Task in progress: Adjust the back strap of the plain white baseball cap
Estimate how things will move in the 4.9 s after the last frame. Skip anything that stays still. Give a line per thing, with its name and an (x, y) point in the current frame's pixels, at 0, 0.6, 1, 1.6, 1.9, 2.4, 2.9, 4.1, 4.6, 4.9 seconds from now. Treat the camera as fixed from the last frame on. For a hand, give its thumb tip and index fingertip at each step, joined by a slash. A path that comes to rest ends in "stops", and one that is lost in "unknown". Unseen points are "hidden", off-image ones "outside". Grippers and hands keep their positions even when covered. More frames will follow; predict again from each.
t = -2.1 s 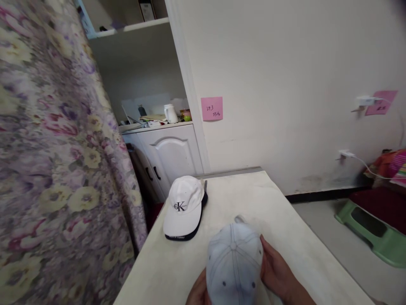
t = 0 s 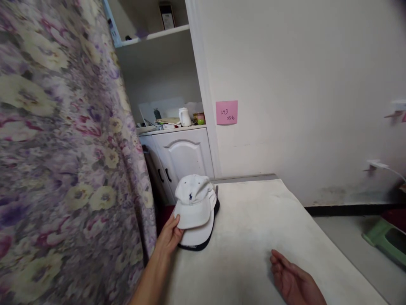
white baseball cap with small dark pony logo: (193, 201) (195, 210) (196, 212) (198, 210) (199, 207) (197, 208) (197, 211) stops
left hand: (183, 212)/(182, 207) (180, 224)/(180, 217) (176, 227)/(176, 225) (195, 235)/(189, 222) (204, 225)/(205, 210) (208, 224)/(209, 208) (228, 259)/(231, 245) (244, 290)/(247, 275) unknown
right hand: (281, 263)/(275, 252) (277, 258)/(274, 252) (276, 257)/(273, 251) (275, 256)/(272, 250) (274, 256)/(273, 250) (275, 255)/(273, 251) (275, 255)/(273, 250) (253, 278)/(253, 279) (251, 289)/outside unknown

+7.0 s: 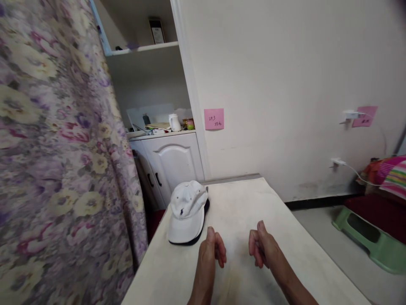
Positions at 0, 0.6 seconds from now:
left hand: (211, 226)/(225, 256) (196, 259)/(195, 256)
right hand: (257, 220)/(252, 256) (232, 273)/(241, 284)

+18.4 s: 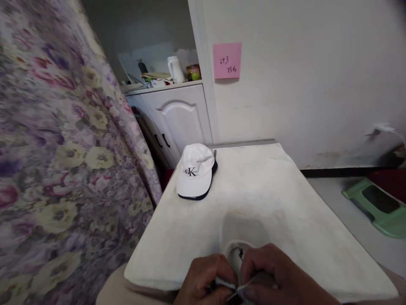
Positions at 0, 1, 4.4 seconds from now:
white baseball cap with small dark pony logo: (244, 256) (243, 255) (247, 267)
left hand: (235, 292)/(233, 297) (246, 289)/(243, 298) (243, 290)/outside
right hand: (248, 300)/(242, 291) (247, 293)/(247, 288) outside

